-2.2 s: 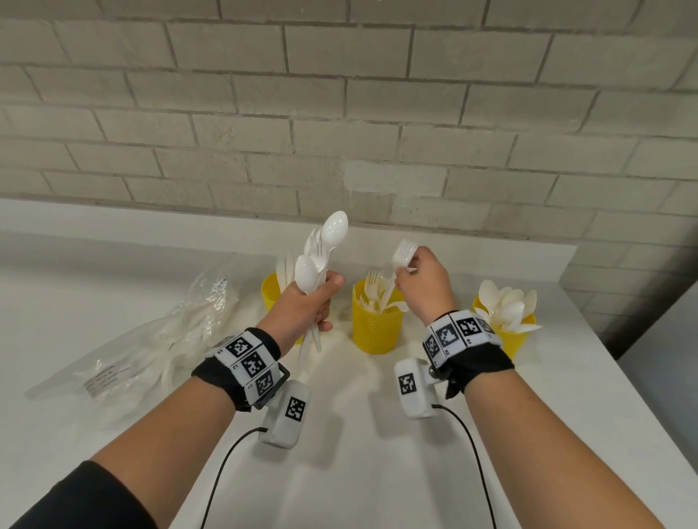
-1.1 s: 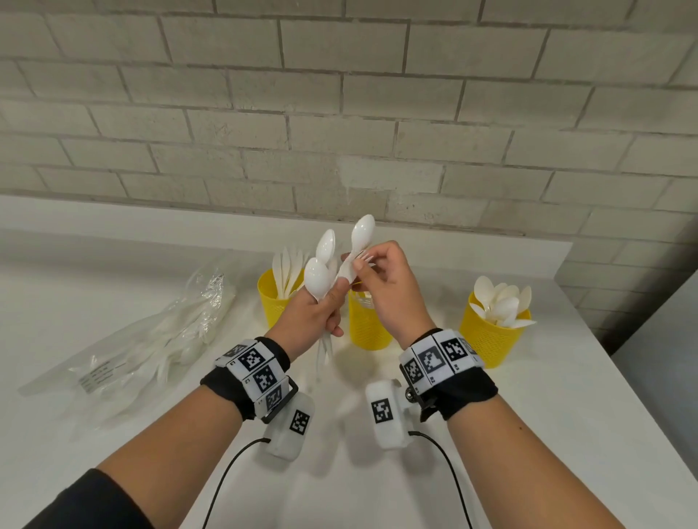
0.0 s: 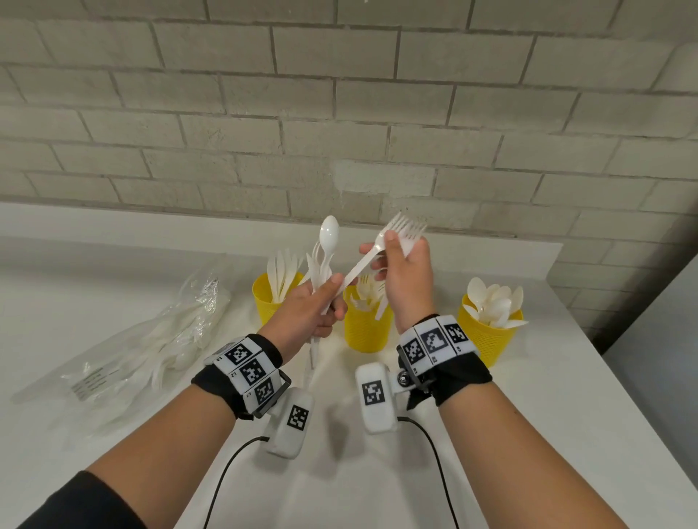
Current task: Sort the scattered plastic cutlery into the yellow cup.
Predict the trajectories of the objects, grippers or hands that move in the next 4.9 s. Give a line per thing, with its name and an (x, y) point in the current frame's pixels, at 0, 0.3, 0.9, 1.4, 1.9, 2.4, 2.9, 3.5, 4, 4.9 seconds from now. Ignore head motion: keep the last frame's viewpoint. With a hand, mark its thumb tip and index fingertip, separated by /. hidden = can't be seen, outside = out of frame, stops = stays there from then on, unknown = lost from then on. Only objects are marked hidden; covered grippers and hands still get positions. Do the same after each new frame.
clear plastic bag: (147, 349) (147, 349) (147, 349) (147, 349) (147, 349) (147, 349) (147, 349) (147, 349) (147, 349) (170, 356)
bunch of white plastic cutlery: (321, 273) (289, 264) (242, 258) (265, 267) (320, 272) (382, 277) (520, 270) (497, 293) (483, 300) hidden
few white plastic forks: (393, 245) (381, 253) (356, 187) (359, 217) hidden hidden hidden hidden hidden hidden
left hand: (339, 272)/(357, 282) (301, 249)/(327, 243) (259, 250)/(280, 252) (279, 269)/(290, 261) (337, 273)/(342, 269) (383, 298)/(380, 287) (465, 353)/(472, 303) (481, 334)/(476, 323) (472, 335)/(473, 321) (104, 381)/(109, 375)
right hand: (393, 232)/(390, 238) (358, 228)/(371, 233) (335, 184)/(332, 191) (353, 213)/(340, 221) (370, 261)/(382, 254) (349, 287)/(370, 275) (508, 263)/(518, 263) (476, 298)/(490, 293) (497, 314)/(494, 295) (184, 399)/(187, 396)

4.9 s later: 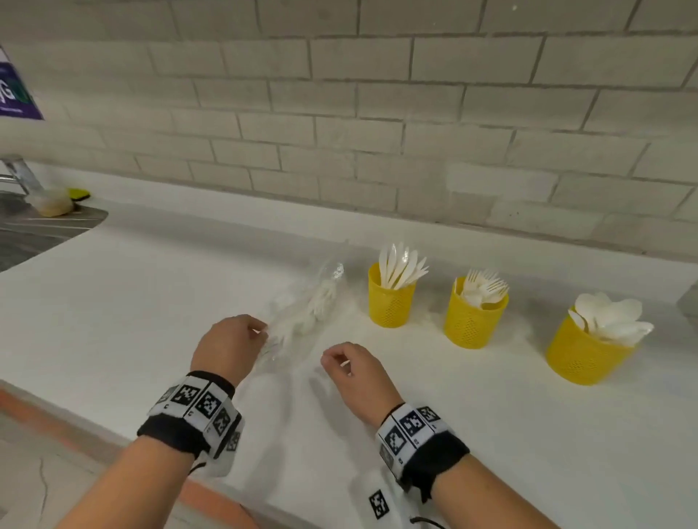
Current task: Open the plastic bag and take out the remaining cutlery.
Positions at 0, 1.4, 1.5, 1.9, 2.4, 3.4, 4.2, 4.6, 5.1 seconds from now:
clear plastic bag: (297, 322) (522, 400) (529, 402) (460, 386) (480, 384) (473, 386) (479, 385) (469, 393) (466, 394)
left hand: (263, 331)/(263, 327) (419, 337)/(427, 338) (417, 334)/(424, 337) (394, 315)/(396, 318) (410, 308)/(388, 311) (396, 316)/(399, 315) (396, 344)/(393, 332) (396, 372)/(402, 356) (386, 351)/(381, 342)
right hand: (324, 356)/(323, 355) (444, 347)/(441, 326) (428, 335)/(422, 325) (516, 342)/(513, 340) (582, 374)/(575, 360) (564, 381)/(560, 395) (570, 404)/(558, 370) (533, 417)/(553, 396) (557, 404)/(557, 401)

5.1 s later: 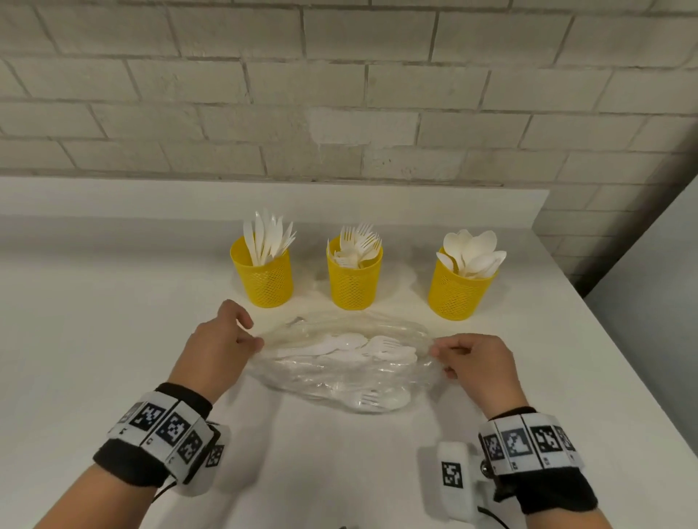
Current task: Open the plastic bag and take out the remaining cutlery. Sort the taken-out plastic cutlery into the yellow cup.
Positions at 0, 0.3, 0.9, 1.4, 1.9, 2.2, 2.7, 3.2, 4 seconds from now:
bunch of white plastic cutlery: hidden hidden (341, 347) (344, 341) (332, 335) (330, 327) (328, 325) (329, 306) (304, 241)
left hand: (257, 338)/(248, 329) (264, 341)/(277, 337) (294, 379)/(301, 316) (333, 375)/(328, 334) (331, 362)/(325, 339) (327, 356)/(336, 317) (329, 353)/(349, 304) (338, 331)/(340, 319) (341, 247)/(335, 247)
right hand: (433, 348)/(432, 346) (439, 358)/(414, 361) (417, 368)/(415, 317) (386, 343)/(385, 338) (384, 351)/(384, 326) (391, 315)/(396, 281) (388, 297)/(392, 280) (354, 289)/(333, 266) (306, 315)/(308, 288)

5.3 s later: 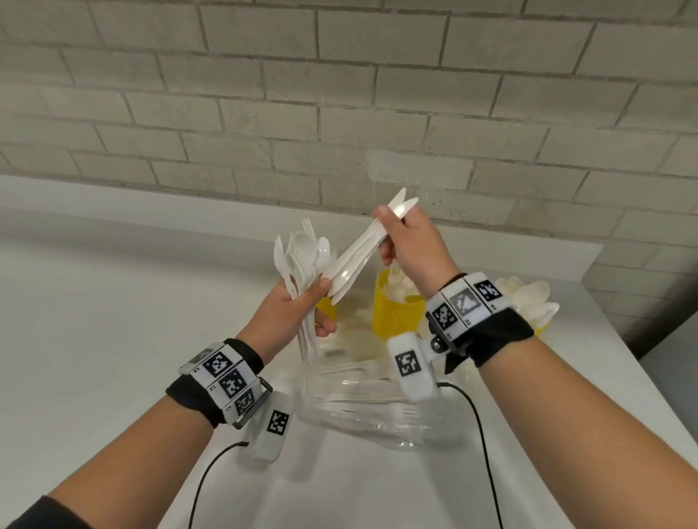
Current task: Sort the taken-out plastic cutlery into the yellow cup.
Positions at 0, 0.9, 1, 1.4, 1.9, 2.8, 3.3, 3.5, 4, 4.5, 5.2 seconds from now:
bunch of white plastic cutlery: (303, 281) (297, 266) (303, 269) (309, 271) (285, 269) (311, 264) (299, 262) (282, 256) (282, 263) (297, 262) (320, 256)
white plastic knife: hidden hidden (313, 258) (340, 248) (326, 258) hidden hidden hidden hidden hidden hidden
white plastic knife: hidden hidden hidden hidden hidden hidden (312, 256) (310, 271) (326, 261) hidden hidden
left hand: (329, 277)/(336, 279) (313, 281)/(313, 271) (324, 280)/(317, 260) (344, 294)/(323, 268) (307, 268)/(308, 285) (339, 274)/(340, 269) (323, 264)/(324, 270) (297, 252)/(315, 276) (291, 278)/(284, 246) (306, 276)/(305, 262) (338, 269)/(331, 290)
right hand: (381, 206)/(375, 219) (291, 266)/(311, 259) (306, 265)/(319, 259) (347, 229)/(344, 220) (332, 242)/(328, 248) (332, 255)/(340, 243) (315, 252)/(318, 249) (322, 247)/(325, 246) (332, 241)/(332, 240) (326, 261)/(299, 225) (335, 267)/(340, 273)

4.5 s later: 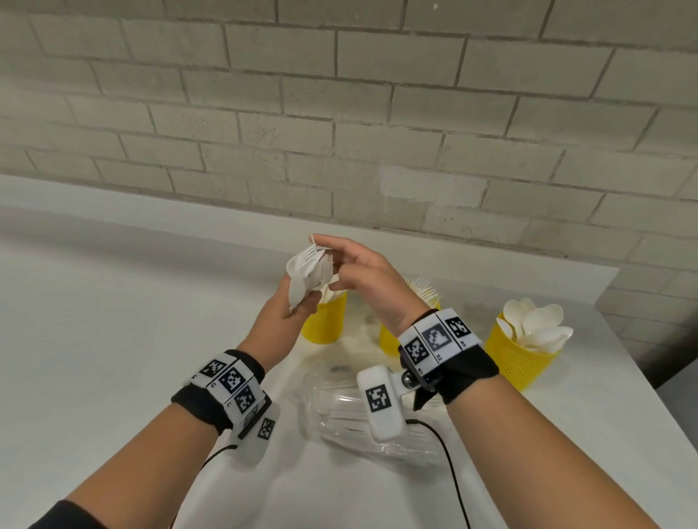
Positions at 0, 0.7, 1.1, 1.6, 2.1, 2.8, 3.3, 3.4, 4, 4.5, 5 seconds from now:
bunch of white plastic cutlery: (306, 276) (330, 272) (327, 276) (346, 286) (346, 284) (330, 285) (352, 283) (355, 283) (370, 287) (334, 287) (339, 290)
few white plastic forks: hidden (354, 276) (424, 263) (406, 282) (468, 258) (422, 269) (402, 278) (401, 279) (417, 270) (451, 244) (422, 280)
left hand: (316, 291)/(315, 276) (348, 286)/(340, 306) (341, 278)/(349, 309) (360, 296)/(380, 315) (360, 305)/(360, 313) (356, 288)/(379, 306) (359, 275)/(382, 336) (362, 277)/(387, 343) (385, 288)/(407, 318) (349, 286)/(364, 313) (357, 294)/(366, 313)
right hand: (336, 278)/(311, 240) (345, 284)/(350, 289) (422, 226)/(416, 239) (388, 252)/(384, 264) (486, 228)/(474, 227) (426, 242)/(412, 250) (377, 268)/(378, 289) (378, 271)/(399, 308) (394, 261)/(394, 284) (434, 245)/(447, 234) (407, 275)/(424, 253)

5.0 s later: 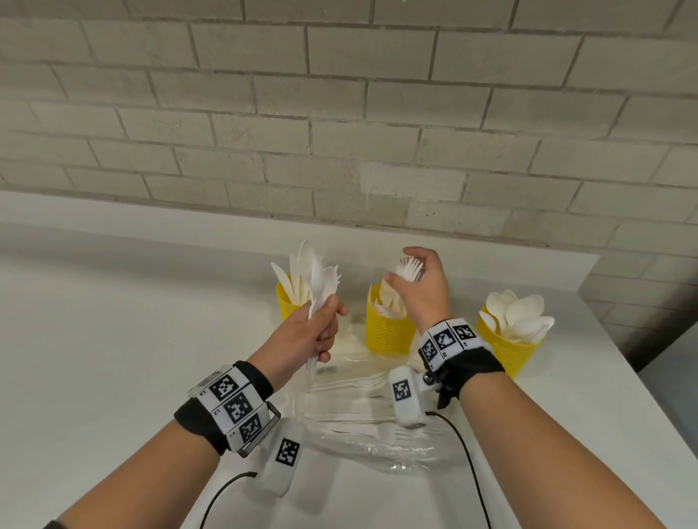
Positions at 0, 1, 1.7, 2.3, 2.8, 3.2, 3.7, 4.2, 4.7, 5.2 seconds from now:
bunch of white plastic cutlery: (317, 292) (507, 289) (581, 271) (519, 315) hidden hidden hidden hidden hidden hidden
bunch of white plastic spoons and forks: hidden hidden hidden hidden (407, 412) (406, 413) (398, 396) (394, 357) (365, 283) (371, 269)
left hand: (336, 295)/(347, 314) (495, 313)/(478, 299) (506, 345)/(498, 334) (501, 343)/(501, 334) (368, 428)/(383, 390) (387, 441)/(383, 400) (377, 414)/(379, 380) (393, 381)/(396, 361) (391, 291)/(382, 285) (400, 287)/(406, 281)
right hand: (388, 273)/(404, 250) (488, 284)/(504, 284) (568, 260)/(583, 264) (516, 309)/(513, 288) (449, 415)/(435, 395) (447, 435)/(433, 394) (424, 389)/(420, 357) (402, 352)/(406, 320) (359, 374)/(374, 315) (363, 357)/(370, 320)

